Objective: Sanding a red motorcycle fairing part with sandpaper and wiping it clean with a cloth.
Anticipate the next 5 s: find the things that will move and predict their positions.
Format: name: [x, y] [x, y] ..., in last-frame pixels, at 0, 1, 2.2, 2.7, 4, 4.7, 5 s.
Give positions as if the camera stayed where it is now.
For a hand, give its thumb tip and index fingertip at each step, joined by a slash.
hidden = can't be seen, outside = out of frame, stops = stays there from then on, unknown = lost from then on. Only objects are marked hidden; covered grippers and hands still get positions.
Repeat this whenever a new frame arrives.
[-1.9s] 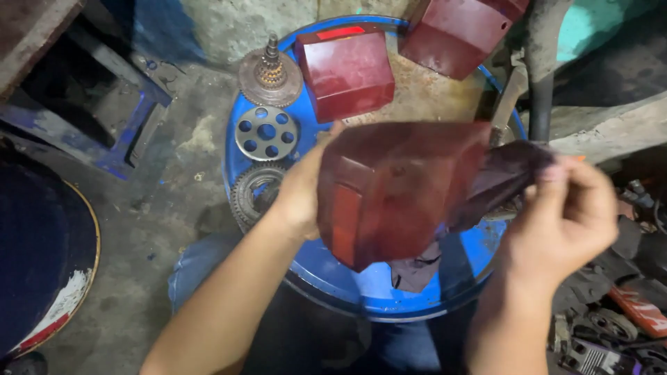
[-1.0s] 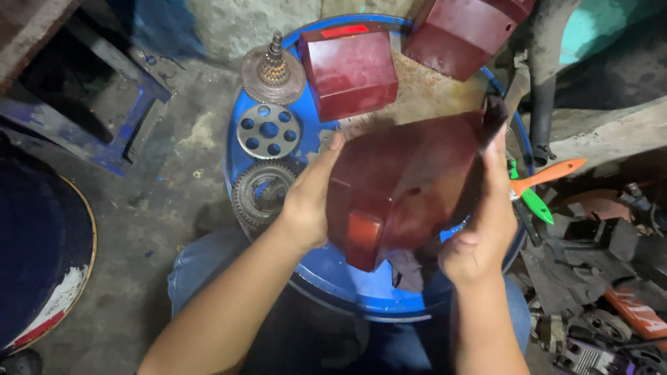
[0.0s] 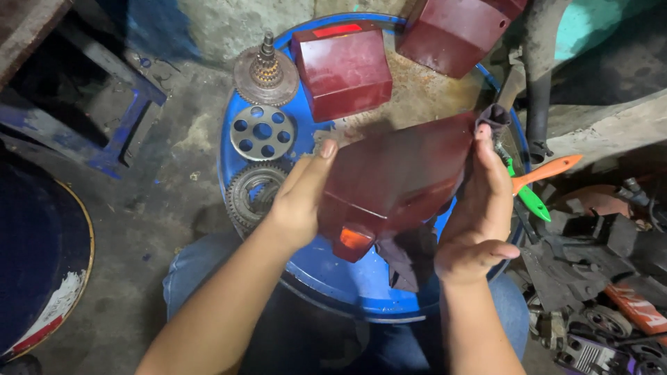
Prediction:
dark red fairing part with orange reflector: [394, 182] [366, 144] [386, 166] [412, 196] [444, 240] [429, 227] [426, 226]
dark purple-grey wiping cloth: [469, 167] [393, 211] [394, 183] [481, 172] [516, 172] [459, 249] [480, 182]
left hand: [331, 144]/[350, 172] [284, 133]/[324, 122] [324, 130]/[351, 150] [353, 167]/[371, 171] [398, 216]/[369, 248] [401, 203]/[369, 234] [401, 196]/[369, 229]
right hand: [521, 257]/[485, 143] [378, 355]/[353, 230] [389, 334]/[395, 200] [524, 227]/[498, 118] [549, 161]/[518, 153] [473, 164]/[479, 163] [475, 175]/[480, 157]

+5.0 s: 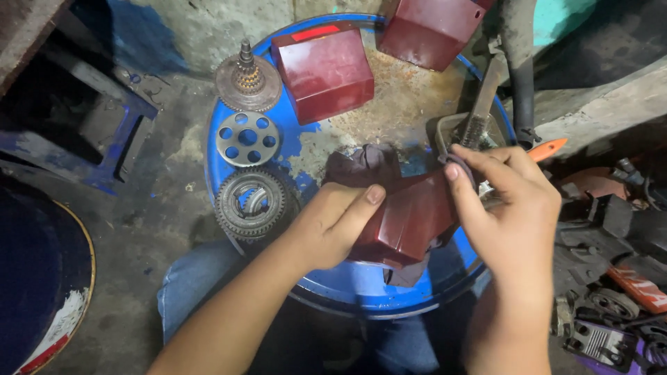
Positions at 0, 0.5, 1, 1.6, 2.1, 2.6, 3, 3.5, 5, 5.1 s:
dark red fairing part with orange reflector: [406, 219] [406, 214] [397, 217] [385, 212] [387, 216] [387, 215] [388, 216] [406, 214] stops
dark purple-grey wiping cloth: [459, 172] [447, 224] [424, 240] [413, 244] [417, 250] [419, 248] [422, 243] [423, 228] [436, 227] [441, 203]
left hand: [379, 190]/[352, 226] [375, 185]/[353, 228] [369, 186]/[356, 229] [349, 178]/[338, 225] [349, 183]/[342, 229] [349, 183]/[342, 235] [349, 184]/[345, 232] [365, 195]/[356, 240] [379, 263]/[373, 218] [403, 293]/[376, 208]
right hand: [453, 165]/[457, 146] [457, 168]/[458, 159] [430, 173]/[430, 169] [421, 175]/[416, 161] [420, 177]/[413, 161] [421, 178]/[413, 161] [423, 181]/[417, 163] [438, 230]/[431, 219] [442, 190]/[444, 185] [447, 191]/[451, 187]

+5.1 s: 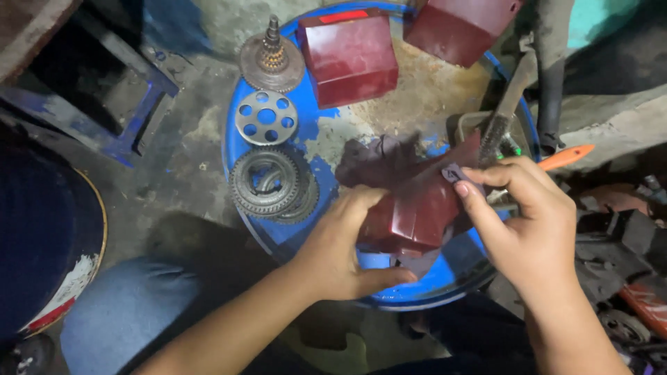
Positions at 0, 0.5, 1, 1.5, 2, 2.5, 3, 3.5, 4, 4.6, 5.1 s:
dark red fairing part with orange reflector: [415, 206] [415, 201] [425, 204] [422, 198] [419, 200] [389, 159] [420, 201] [419, 199] [421, 207] [423, 211] [416, 206]
dark purple-grey wiping cloth: [454, 193] [409, 243] [473, 189] [418, 241] [446, 223] [405, 233] [447, 202] [408, 236] [459, 187] [476, 175] [421, 239]
left hand: [409, 280]/[388, 194] [406, 261]/[390, 196] [405, 256]/[398, 203] [401, 261]/[390, 197] [401, 249]/[391, 191] [391, 215]/[367, 156] [408, 252]/[396, 202] [406, 262]/[393, 202] [402, 258]/[394, 201] stops
right hand: [462, 181]/[466, 177] [429, 250]/[419, 235] [484, 159]/[486, 152] [427, 248]/[422, 230] [469, 177]/[471, 176] [402, 214]/[405, 210] [451, 196]/[462, 192] [423, 244]/[417, 229] [469, 173]/[472, 167] [478, 156]/[486, 155] [415, 242]/[421, 231]

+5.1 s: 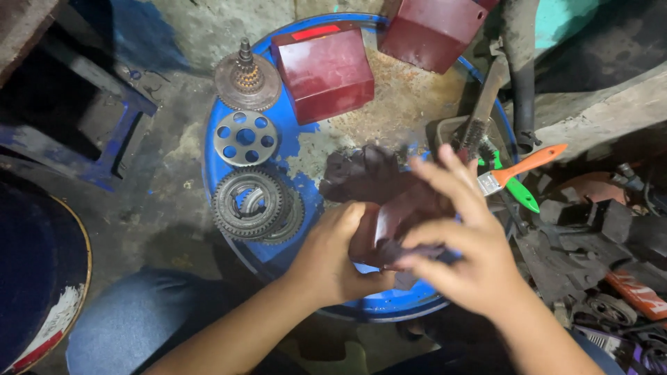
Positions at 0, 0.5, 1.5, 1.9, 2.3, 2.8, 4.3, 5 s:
dark purple-grey wiping cloth: [406, 255] [418, 229] [424, 212] [401, 250] [455, 186] [417, 253] [411, 260] [416, 245]
left hand: [388, 271]/[380, 218] [390, 271]/[376, 222] [391, 272]/[371, 236] [394, 274]/[373, 226] [389, 273]/[366, 236] [392, 276]/[363, 239] [393, 275]/[361, 242] [393, 279]/[363, 234]
right hand: [401, 259]/[406, 247] [419, 223]/[430, 220] [422, 207]/[436, 207] [399, 249]/[409, 245] [452, 169]/[465, 177] [394, 248]/[406, 246] [384, 272]/[398, 260] [395, 240]/[410, 236]

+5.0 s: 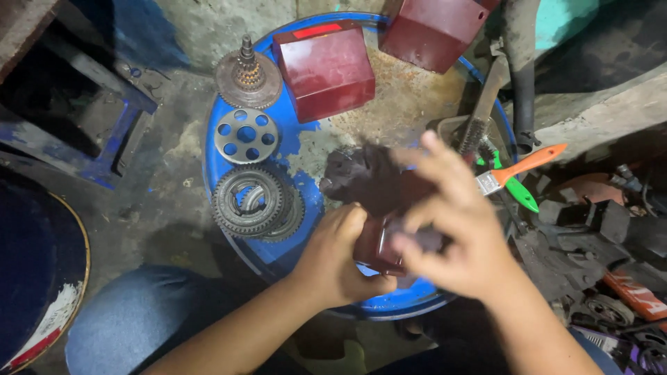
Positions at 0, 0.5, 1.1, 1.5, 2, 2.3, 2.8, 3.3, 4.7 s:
dark red fairing part with orange reflector: [396, 224] [394, 222] [404, 223] [397, 220] [399, 217] [400, 215] [395, 217] [395, 213] [375, 175]
dark purple-grey wiping cloth: [417, 243] [409, 246] [448, 181] [412, 248] [418, 251] [438, 232] [422, 245] [420, 244] [383, 203]
left hand: [393, 277]/[364, 232] [393, 274]/[360, 234] [386, 270]/[359, 236] [386, 268]/[358, 233] [385, 264]/[365, 225] [384, 263]/[364, 224] [381, 261]/[366, 225] [379, 261]/[368, 215] [372, 234]/[353, 173]
right hand: [396, 237]/[410, 234] [391, 245]/[399, 239] [449, 162]/[458, 170] [406, 235]/[411, 234] [420, 247]/[425, 242] [459, 178]/[468, 181] [430, 226]/[443, 222] [436, 227]/[435, 213] [393, 250]/[391, 225]

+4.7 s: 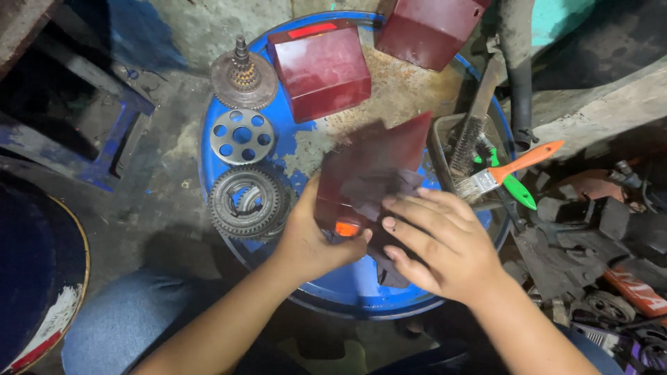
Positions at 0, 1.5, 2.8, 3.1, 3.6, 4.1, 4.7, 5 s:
dark red fairing part with orange reflector: [370, 175] [381, 196] [379, 200] [382, 200] [379, 201] [385, 202] [377, 202] [377, 204]
dark purple-grey wiping cloth: [377, 203] [409, 218] [407, 215] [416, 216] [409, 222] [426, 210] [405, 226] [407, 225]
left hand: [368, 234]/[347, 173] [381, 250]/[362, 206] [380, 250]/[362, 208] [380, 251]/[362, 207] stops
right hand: [389, 250]/[386, 225] [477, 198]/[479, 161] [424, 207]/[417, 188] [436, 191]/[425, 161] [408, 225]/[387, 195] [432, 212]/[423, 146] [402, 262]/[393, 174] [417, 264]/[392, 173]

